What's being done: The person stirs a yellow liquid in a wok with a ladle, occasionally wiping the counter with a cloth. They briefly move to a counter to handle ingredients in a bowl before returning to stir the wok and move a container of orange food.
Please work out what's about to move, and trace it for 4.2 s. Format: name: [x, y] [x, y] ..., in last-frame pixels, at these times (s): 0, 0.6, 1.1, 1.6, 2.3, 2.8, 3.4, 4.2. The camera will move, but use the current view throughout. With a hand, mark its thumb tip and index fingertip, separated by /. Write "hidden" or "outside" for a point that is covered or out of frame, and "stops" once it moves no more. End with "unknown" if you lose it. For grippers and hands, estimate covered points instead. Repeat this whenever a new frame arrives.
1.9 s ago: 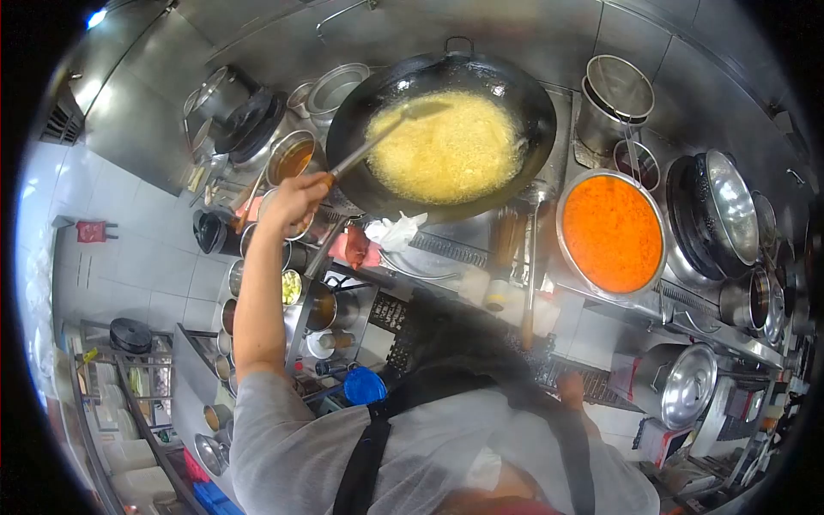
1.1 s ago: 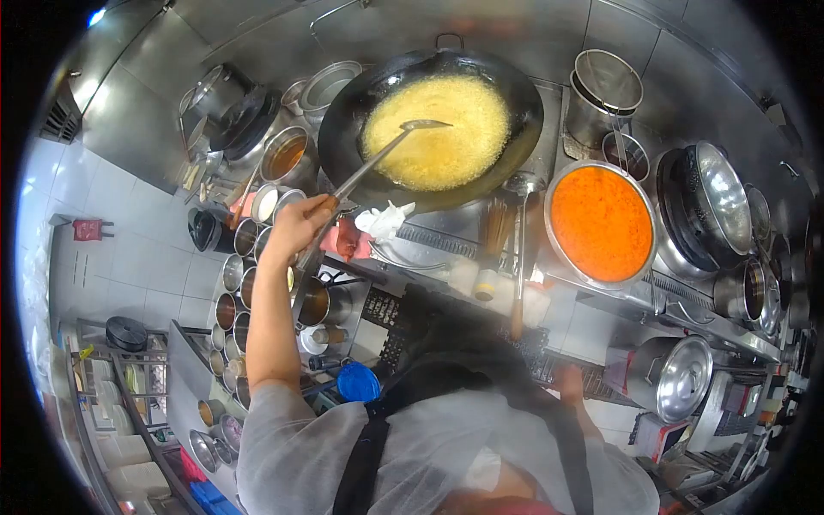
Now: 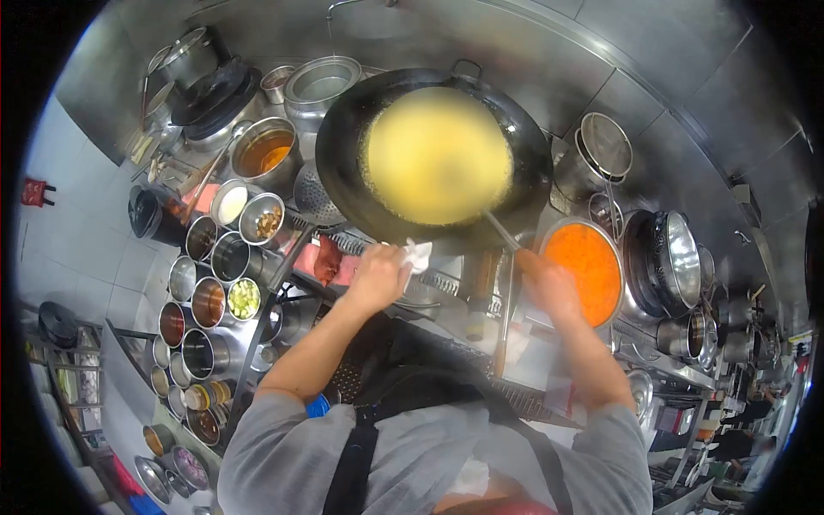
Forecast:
long metal wok spatula with wooden handle: [500, 229] [487, 156] [545, 212] [457, 208] [531, 176] [513, 245] [458, 174] [522, 244]
right hand: [528, 272]/[523, 250] [514, 203]/[513, 191] [601, 270]/[604, 247] [498, 273]/[496, 249] [556, 224]/[560, 205] [566, 310]/[566, 287] [484, 222]/[483, 204] [580, 304]/[584, 282]

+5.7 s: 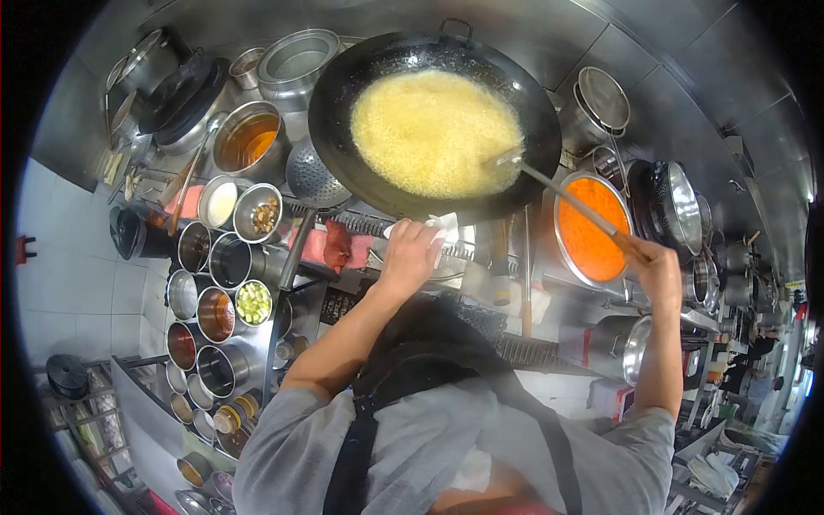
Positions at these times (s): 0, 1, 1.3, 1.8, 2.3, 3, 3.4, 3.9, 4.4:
long metal wok spatula with wooden handle: [569, 197] [534, 124] [576, 165] [504, 184] [480, 122] [570, 190] [497, 179] [489, 120] [574, 159]
right hand: [630, 255]/[631, 234] [566, 159]/[568, 147] [631, 213]/[636, 201] [557, 241]/[553, 221] [513, 160]/[510, 149] [639, 246]/[643, 228] [546, 236]/[540, 216] [519, 160]/[517, 145] [630, 213]/[634, 198]

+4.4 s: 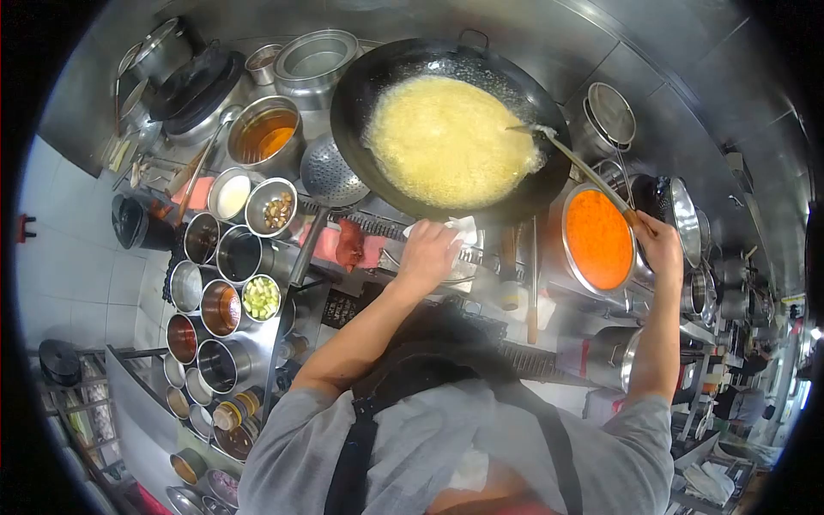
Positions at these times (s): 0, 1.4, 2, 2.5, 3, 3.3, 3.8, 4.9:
long metal wok spatula with wooden handle: [587, 170] [573, 145] [521, 200] [488, 139] [576, 157] [576, 208] [477, 174] [590, 200]
right hand: [638, 222]/[641, 208] [617, 188]/[618, 175] [575, 256]/[575, 237] [518, 178]/[516, 165] [621, 202]/[623, 190] [637, 259]/[642, 241] [530, 228]/[528, 208] [641, 251]/[645, 231]

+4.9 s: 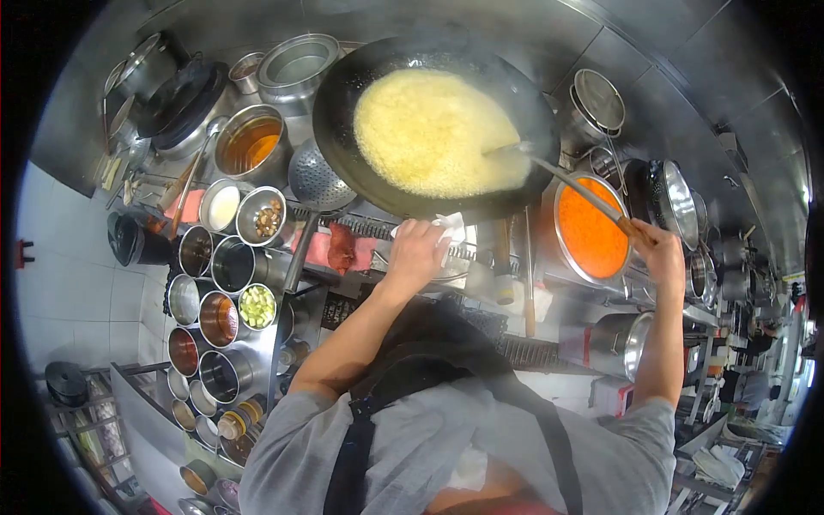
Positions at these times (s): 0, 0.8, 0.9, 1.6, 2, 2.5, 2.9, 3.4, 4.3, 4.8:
long metal wok spatula with wooden handle: [579, 189] [479, 125] [491, 119] [563, 193] [494, 167] [494, 117] [567, 150] [521, 199] [545, 128] [569, 204]
right hand: [635, 239]/[637, 218] [514, 158]/[511, 145] [521, 148]/[518, 136] [619, 239]/[622, 221] [542, 219]/[536, 197] [522, 146]/[522, 135] [615, 192]/[617, 180] [573, 253]/[567, 234] [585, 166]/[586, 156] [625, 248]/[629, 229]

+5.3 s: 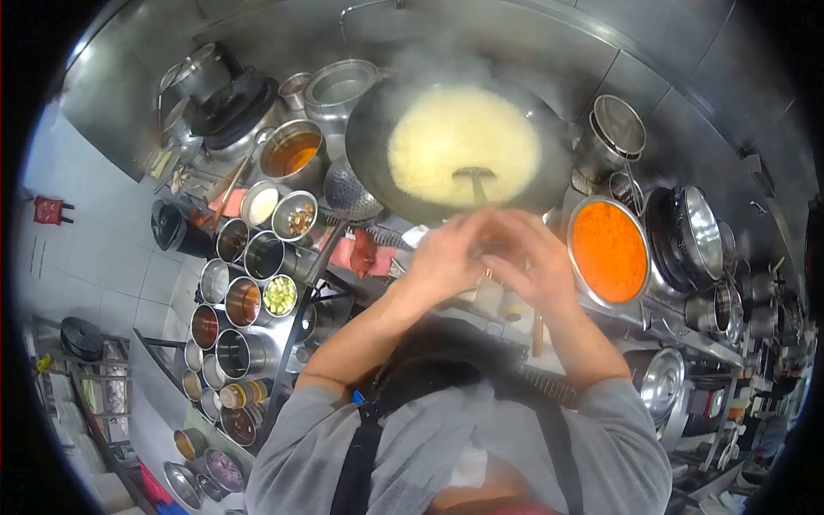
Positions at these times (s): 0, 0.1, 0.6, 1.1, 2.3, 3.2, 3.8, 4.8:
long metal wok spatula with wooden handle: [480, 200] [481, 199] [469, 165] [480, 125] [454, 171] [451, 129] [422, 215] [466, 115]
left hand: [490, 246]/[493, 204] [480, 238]/[483, 204] [439, 186]/[429, 177] [455, 150]/[442, 145] [423, 201]/[417, 198] [386, 152]/[386, 128] [382, 255]/[381, 231] [432, 135]/[428, 118]
right hand: [499, 248]/[503, 217] [525, 251]/[534, 216] [568, 353]/[572, 343] [556, 386]/[556, 387] [562, 360]/[563, 358] [556, 367]/[557, 368] [559, 353]/[560, 350] [549, 377]/[549, 375]

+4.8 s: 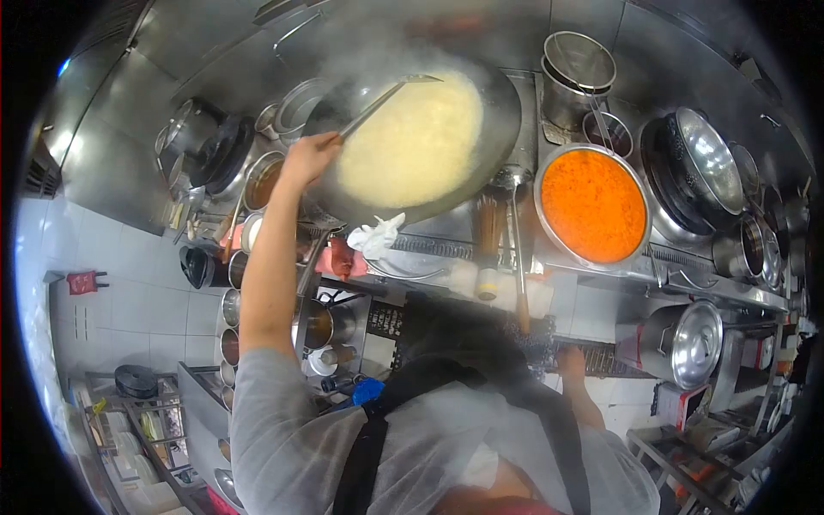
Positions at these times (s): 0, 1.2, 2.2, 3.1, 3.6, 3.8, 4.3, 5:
long metal wok spatula with wooden handle: [367, 112] [371, 162] [309, 233] [389, 130] [352, 123] [306, 171] [340, 206] [385, 117]
left hand: [336, 144]/[334, 129] [345, 199]/[347, 183] [256, 276]/[258, 258] [362, 158]/[365, 149] [314, 162]/[310, 148] [245, 232]/[245, 216] [311, 248]/[312, 231] [365, 140]/[363, 133]
right hand: [557, 353]/[558, 350] [563, 345]/[566, 346] [556, 340]/[560, 341] [563, 351]/[563, 354] [559, 340]/[562, 339] [558, 338]/[562, 339] [558, 329]/[563, 329] [558, 348]/[559, 349]

